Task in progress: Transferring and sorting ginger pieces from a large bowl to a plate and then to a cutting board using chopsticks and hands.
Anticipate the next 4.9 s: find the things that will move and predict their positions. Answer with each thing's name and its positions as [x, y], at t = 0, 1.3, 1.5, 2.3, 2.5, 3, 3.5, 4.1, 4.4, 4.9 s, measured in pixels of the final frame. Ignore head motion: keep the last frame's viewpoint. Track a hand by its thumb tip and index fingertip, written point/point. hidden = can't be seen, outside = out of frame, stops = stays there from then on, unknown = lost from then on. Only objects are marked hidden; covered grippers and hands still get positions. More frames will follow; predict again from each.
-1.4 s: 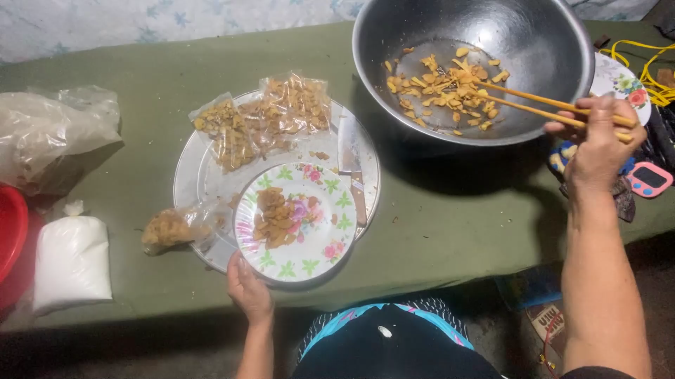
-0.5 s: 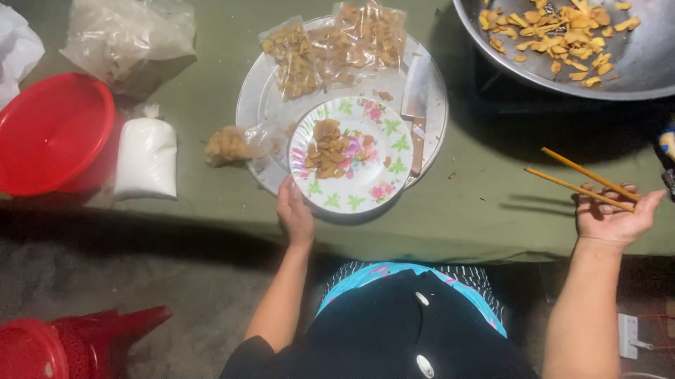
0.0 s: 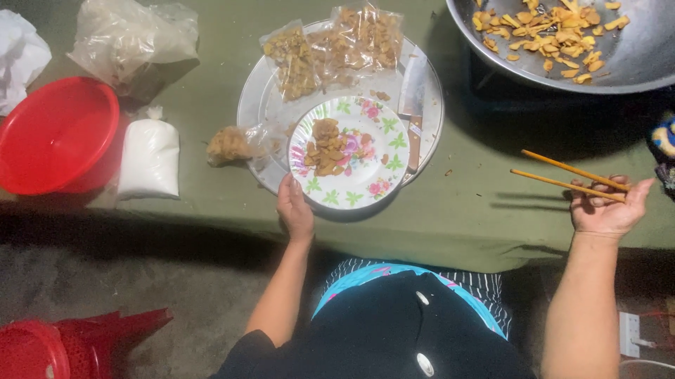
pair of wooden chopsticks: [572, 178] [565, 169] [563, 167] [563, 168] [563, 168] [552, 174] [546, 190] [549, 187] [554, 188] [635, 42]
left hand: [294, 184]/[295, 174] [298, 184]/[295, 174] [298, 185]/[294, 175] [297, 183]/[294, 175] [295, 184]/[294, 175] [289, 129]/[281, 115] [474, 29]/[444, 46] [489, 39]/[472, 52] [492, 44]/[474, 52] [490, 20]/[455, 40]
right hand: [655, 179]/[619, 181] [651, 177]/[612, 175] [651, 176]/[610, 175] [653, 175]/[612, 176] [654, 174]/[611, 174] [644, 179]/[604, 175] [638, 180]/[599, 179] [640, 177]/[601, 179] [642, 181]/[607, 180] outside/[659, 33]

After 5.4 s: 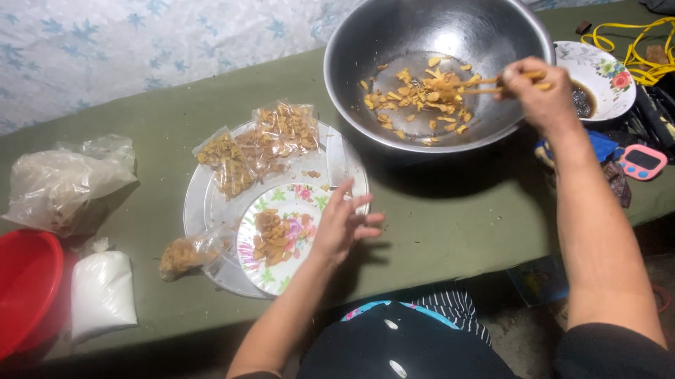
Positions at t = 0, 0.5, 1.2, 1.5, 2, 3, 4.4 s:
pair of wooden chopsticks: [494, 85] [454, 92] [442, 84] [466, 98] [441, 106] [484, 61] [487, 81]
left hand: [355, 196]/[353, 181] [373, 246]/[377, 233] [374, 260]/[378, 244] [378, 261]/[381, 245] [378, 264]/[380, 247] stops
right hand: [503, 71]/[500, 76] [456, 85]/[454, 92] [442, 78]/[444, 85] [476, 87]/[478, 95] [449, 98]/[444, 101] [493, 49]/[492, 54] [495, 69]/[494, 76]

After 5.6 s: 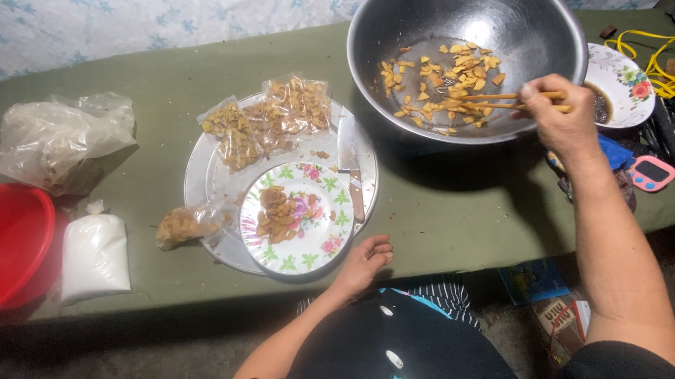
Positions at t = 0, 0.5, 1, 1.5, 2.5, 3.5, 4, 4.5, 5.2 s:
pair of wooden chopsticks: [506, 101] [508, 73] [424, 94] [490, 65] [532, 76] [461, 102] [512, 80] [479, 115] [518, 192]
batch of yellow ginger slices: [446, 84] [443, 85] [428, 79] [439, 88] [449, 89] stops
left hand: [388, 255]/[390, 239] [383, 256]/[387, 239] [389, 257]/[384, 237] [386, 256]/[387, 239] [388, 258]/[389, 241] [387, 258]/[388, 240] [387, 256]/[388, 239] [385, 239]/[388, 224] [394, 105]/[397, 104]
right hand: [522, 88]/[521, 96] [517, 65]/[517, 69] [426, 93]/[422, 93] [494, 56]/[492, 62] [547, 65]/[543, 73] [482, 96]/[476, 94] [528, 71]/[527, 76] [500, 108]/[493, 108] [578, 186]/[553, 191]

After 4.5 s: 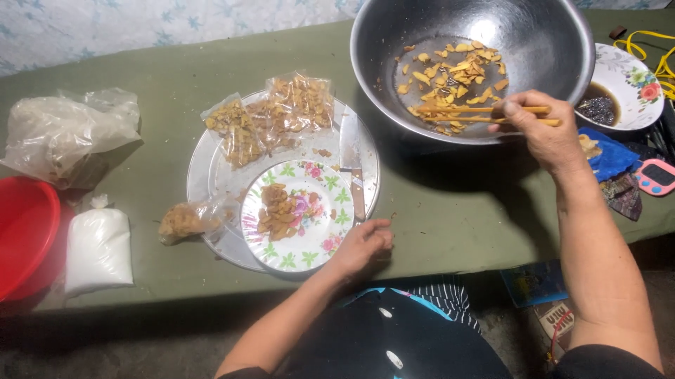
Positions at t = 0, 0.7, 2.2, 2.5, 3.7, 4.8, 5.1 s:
pair of wooden chopsticks: [483, 115] [521, 193] [489, 194] [376, 187] [345, 169] [319, 138] [312, 134]
large steel bowl: [471, 57] [470, 53] [341, 95] [322, 122] [307, 137] [306, 136] [312, 134]
batch of yellow ginger slices: [454, 84] [452, 85] [325, 105] [308, 135] [293, 164] [291, 170] [287, 170]
left hand: [386, 238]/[389, 223] [397, 104]/[400, 103] [298, 180]/[306, 178] [293, 217]/[290, 220] [291, 243]/[285, 240] [300, 239]/[295, 235] [304, 241]/[297, 233]
right hand: [504, 107]/[497, 108] [583, 188]/[557, 192] [550, 173]/[532, 176] [407, 193]/[395, 189] [360, 176]/[349, 173] [329, 151]/[323, 148] [324, 142]/[319, 139]

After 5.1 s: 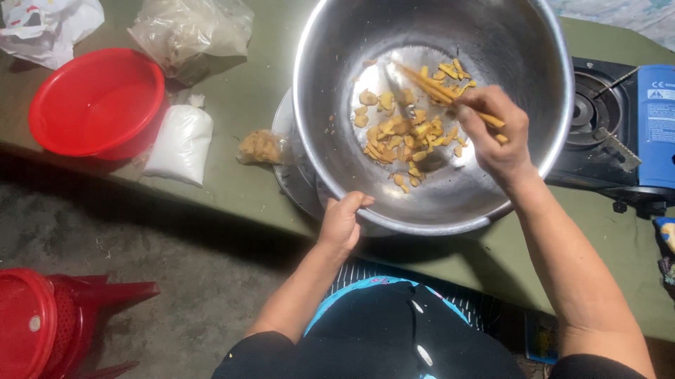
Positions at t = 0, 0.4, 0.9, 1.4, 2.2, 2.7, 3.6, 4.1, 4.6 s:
pair of wooden chopsticks: [448, 99] [423, 141] [420, 115] [439, 154] [403, 171] [367, 136] [416, 126] [389, 133] [411, 97]
large steel bowl: [432, 102] [438, 104] [428, 100] [389, 88] [370, 83] [375, 84] [364, 85] [368, 84] [359, 85]
batch of yellow ginger slices: [411, 125] [416, 121] [408, 124] [380, 106] [370, 101] [366, 104] [368, 106] [372, 112] [365, 113]
left hand: [373, 204]/[368, 194] [372, 204]/[367, 194] [367, 202]/[366, 197] [352, 193]/[349, 188] [340, 192]/[337, 187] [341, 198]/[338, 188] [335, 198]/[331, 190] [337, 196]/[333, 186] [324, 205]/[321, 198]
right hand: [458, 112]/[452, 107] [431, 156]/[423, 155] [436, 124]/[428, 120] [450, 156]/[442, 158] [412, 183]/[408, 181] [383, 148]/[377, 144] [432, 133]/[427, 136] [408, 141]/[410, 142] [433, 113]/[425, 113]

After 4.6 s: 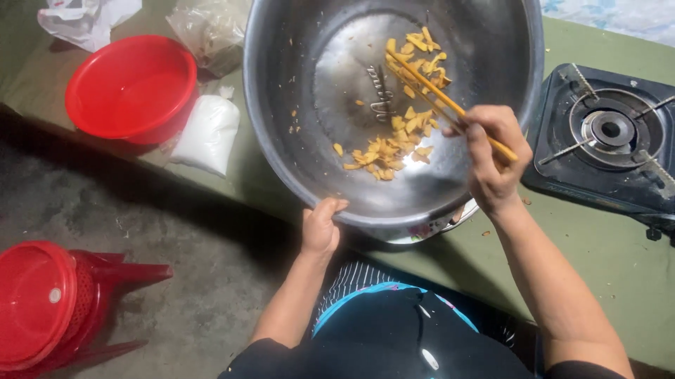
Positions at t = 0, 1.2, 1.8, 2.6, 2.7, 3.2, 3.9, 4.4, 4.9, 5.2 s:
pair of wooden chopsticks: [450, 105] [470, 102] [460, 107] [442, 119] [435, 111] [466, 139] [446, 168] [458, 132] [445, 150] [435, 179]
large steel bowl: [392, 88] [379, 89] [368, 83] [370, 81] [378, 84] [365, 82] [362, 82] [363, 81] [358, 79] [355, 79]
batch of yellow ginger slices: [401, 118] [390, 131] [383, 138] [383, 141] [385, 145] [378, 140] [375, 141] [377, 140] [372, 141] [370, 142]
left hand: [345, 206]/[343, 199] [340, 210]/[337, 201] [335, 206]/[330, 198] [335, 205]/[329, 199] [338, 206]/[333, 199] [333, 203]/[327, 197] stops
right hand: [473, 124]/[464, 123] [487, 110]/[481, 114] [490, 119]/[473, 121] [471, 132]/[459, 128] [467, 122]/[455, 119] [489, 145]/[478, 146] [463, 169]/[456, 172] [474, 152]/[463, 150] [456, 171]/[450, 166] [442, 196]/[435, 193]

